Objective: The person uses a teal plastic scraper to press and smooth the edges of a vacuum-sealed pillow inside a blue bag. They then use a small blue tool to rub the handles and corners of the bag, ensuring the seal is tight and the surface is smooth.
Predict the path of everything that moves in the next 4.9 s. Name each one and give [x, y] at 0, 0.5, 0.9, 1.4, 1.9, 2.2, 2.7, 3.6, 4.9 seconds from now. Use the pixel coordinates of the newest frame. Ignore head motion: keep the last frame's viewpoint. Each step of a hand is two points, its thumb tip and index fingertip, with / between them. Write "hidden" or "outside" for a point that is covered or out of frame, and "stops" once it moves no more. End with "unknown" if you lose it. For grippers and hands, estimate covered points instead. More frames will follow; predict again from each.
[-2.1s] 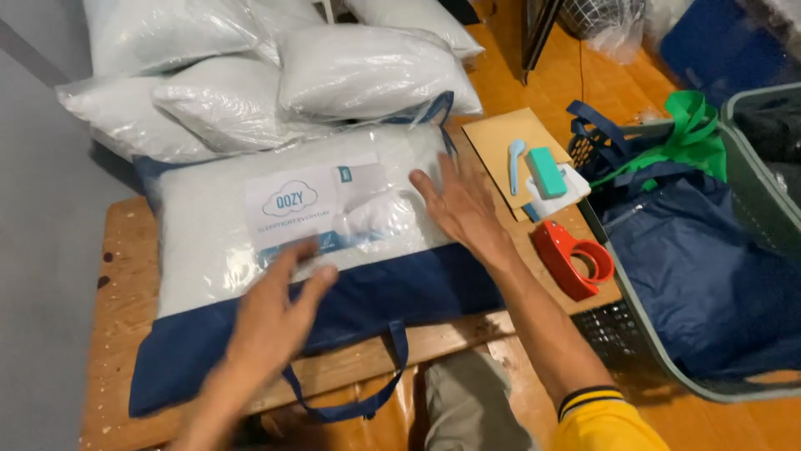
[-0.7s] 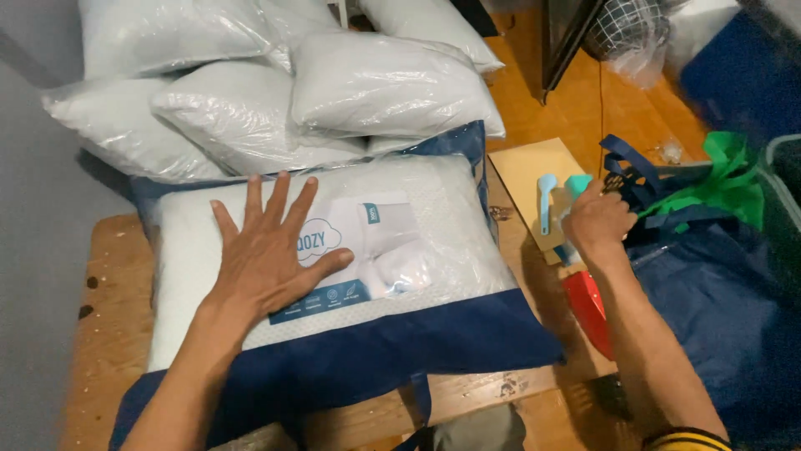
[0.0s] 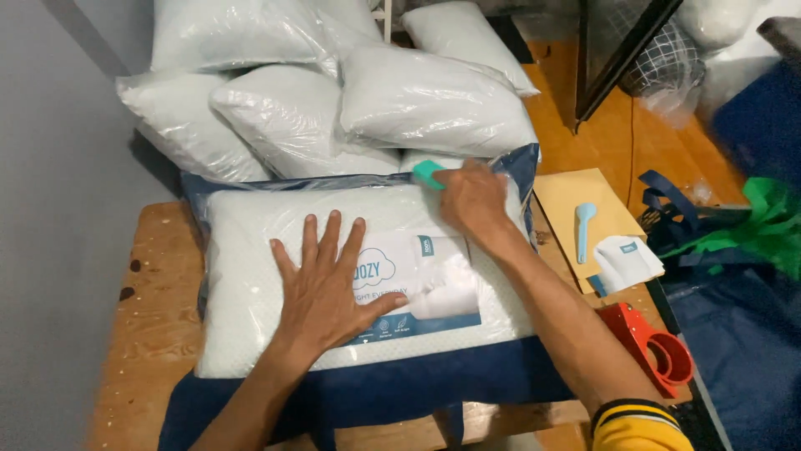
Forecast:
teal plastic brush (scraper): [433, 177] [346, 193] [504, 152] [550, 154] [373, 240] [476, 184] [529, 160] [490, 179] [513, 199]
left hand: [405, 298]/[358, 220] [404, 302]/[359, 222] [399, 303]/[355, 222] [399, 301]/[355, 220] [397, 303]/[332, 220] [403, 296]/[345, 220] stops
right hand: [455, 194]/[435, 177] [362, 221]/[344, 195] [520, 171]/[508, 145] [552, 171]/[558, 157] [391, 302]/[371, 243] [484, 210]/[477, 184] [534, 181]/[551, 145] [485, 209]/[502, 164] [514, 218]/[512, 187]

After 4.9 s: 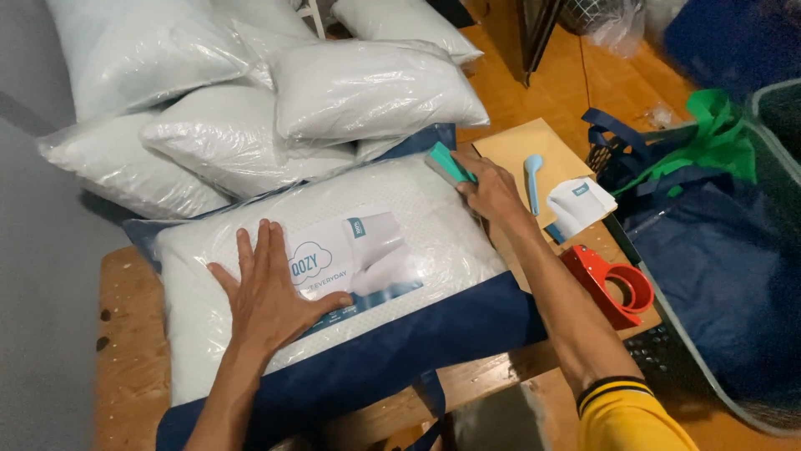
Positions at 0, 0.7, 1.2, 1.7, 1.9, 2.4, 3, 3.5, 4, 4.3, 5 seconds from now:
teal plastic brush (scraper): [452, 165] [332, 225] [452, 195] [467, 206] [495, 192] [333, 269] [473, 214] [420, 226] [464, 229] [478, 236] [388, 261]
left hand: [356, 296]/[276, 224] [352, 307]/[270, 225] [355, 306]/[274, 223] [359, 304]/[275, 224] [356, 306]/[272, 222] [336, 331]/[261, 233] [339, 332]/[268, 235] [339, 331]/[266, 236] [348, 344]/[267, 242] [344, 348]/[267, 240] [338, 369]/[275, 257]
right hand: [456, 184]/[447, 154] [339, 265]/[324, 227] [451, 215]/[451, 188] [469, 217]/[473, 203] [495, 205]/[503, 186] [344, 296]/[336, 267] [476, 231]/[482, 211] [419, 260]/[428, 217] [465, 247]/[471, 222] [481, 249]/[484, 234] [393, 297]/[389, 263]

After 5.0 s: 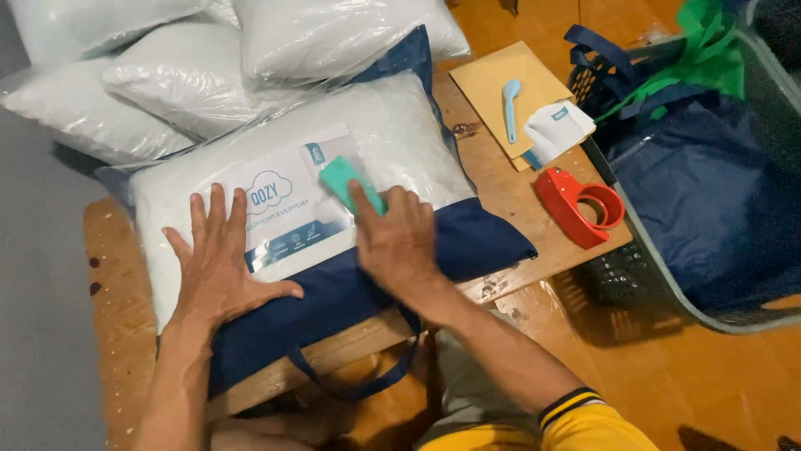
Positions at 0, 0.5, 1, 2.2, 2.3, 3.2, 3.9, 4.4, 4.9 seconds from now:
teal plastic brush (scraper): [350, 185] [453, 168] [455, 128] [465, 153] [466, 159] [439, 163] [297, 293] [325, 293] [416, 230]
left hand: [311, 292]/[240, 189] [310, 287]/[241, 189] [308, 278]/[223, 190] [307, 288]/[219, 193] [300, 288]/[213, 187] [305, 302]/[245, 204] stops
right hand: [359, 221]/[351, 187] [452, 184]/[456, 169] [456, 151]/[467, 120] [469, 170]/[483, 147] [461, 182]/[484, 150] [439, 185]/[450, 155] [307, 316]/[313, 282] [338, 312]/[347, 288] [401, 257]/[432, 218]

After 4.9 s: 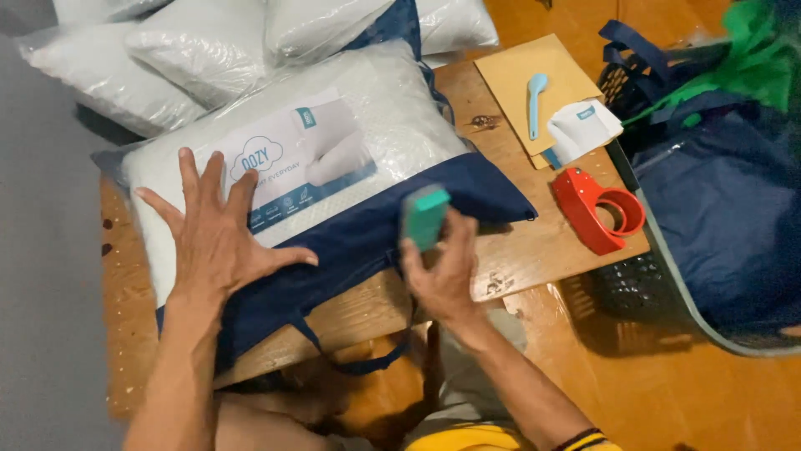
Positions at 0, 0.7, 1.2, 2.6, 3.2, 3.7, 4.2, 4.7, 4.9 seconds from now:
teal plastic brush (scraper): [425, 218] [439, 178] [514, 178] [482, 209] [278, 298] [353, 255] [450, 279] [434, 233] [389, 321]
white pillow in navy and clear carry bag: [300, 184] [300, 184] [300, 184] [293, 196] [296, 190] [296, 190] [285, 211] [276, 239] [262, 251]
left hand: [314, 267]/[259, 173] [341, 263]/[296, 157] [340, 266]/[296, 160] [307, 215]/[249, 139] [243, 203]/[220, 168] [242, 210]/[213, 172] [201, 213]/[167, 186] [223, 249]/[158, 236] [201, 244]/[129, 203]
right hand: [407, 244]/[443, 207] [427, 203]/[443, 152] [512, 189]/[527, 154] [463, 230]/[510, 192] [305, 318]/[294, 287] [359, 277]/[371, 245] [464, 277]/[472, 249] [438, 242]/[433, 211] [393, 345]/[386, 303]

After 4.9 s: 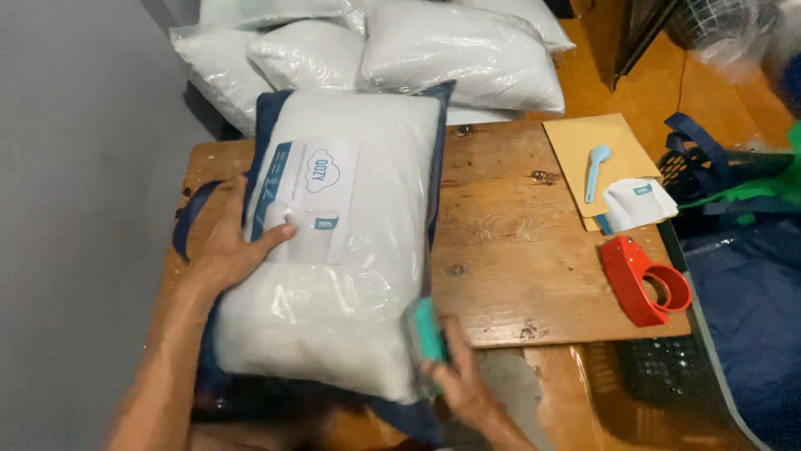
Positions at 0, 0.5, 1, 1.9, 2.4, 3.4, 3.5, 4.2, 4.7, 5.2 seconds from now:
teal plastic brush (scraper): [427, 338] [427, 262] [521, 172] [453, 166] [468, 151] [458, 147] [463, 139] [433, 117] [369, 111] [253, 192]
left hand: [291, 224]/[236, 177] [350, 287]/[311, 199] [345, 293]/[310, 205] [353, 309]/[295, 216] [357, 314]/[298, 222] [335, 261]/[311, 222] [329, 242]/[283, 199] [345, 257]/[263, 204] [344, 260]/[269, 209] [343, 265]/[275, 216]
right hand: [426, 362]/[426, 321] [422, 289]/[454, 249] [520, 182]/[534, 160] [458, 195]/[465, 162] [474, 166]/[475, 148] [467, 156]/[467, 175] [467, 146]/[471, 150] [444, 131]/[441, 121] [370, 123]/[369, 111] [262, 210]/[251, 188]

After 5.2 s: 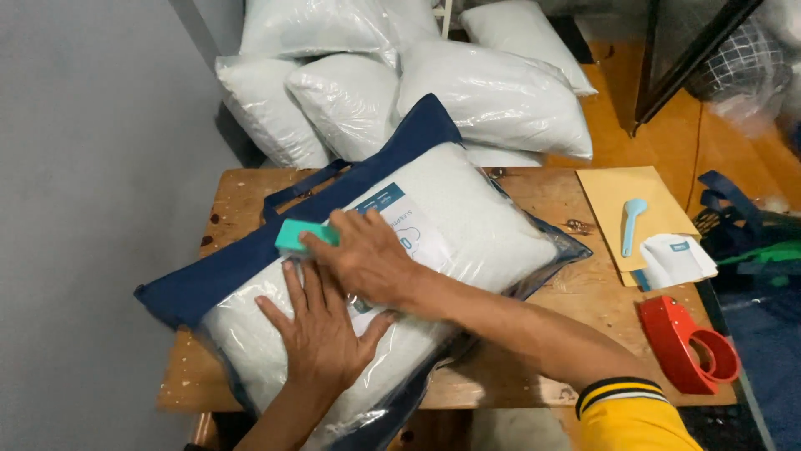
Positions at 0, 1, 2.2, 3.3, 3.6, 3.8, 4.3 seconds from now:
teal plastic brush (scraper): [307, 238] [413, 146] [349, 196] [428, 144] [412, 97] [260, 232] [407, 141]
left hand: [389, 316]/[323, 261] [401, 296]/[333, 236] [406, 327]/[334, 263] [385, 312]/[317, 253] [386, 311]/[319, 251] [393, 315]/[332, 258] [388, 323]/[326, 256]
right hand: [313, 257]/[304, 234] [420, 169]/[418, 138] [377, 213]/[347, 187] [435, 156]/[428, 129] [421, 119]/[426, 87] [269, 246]/[264, 241] [417, 162]/[408, 138]

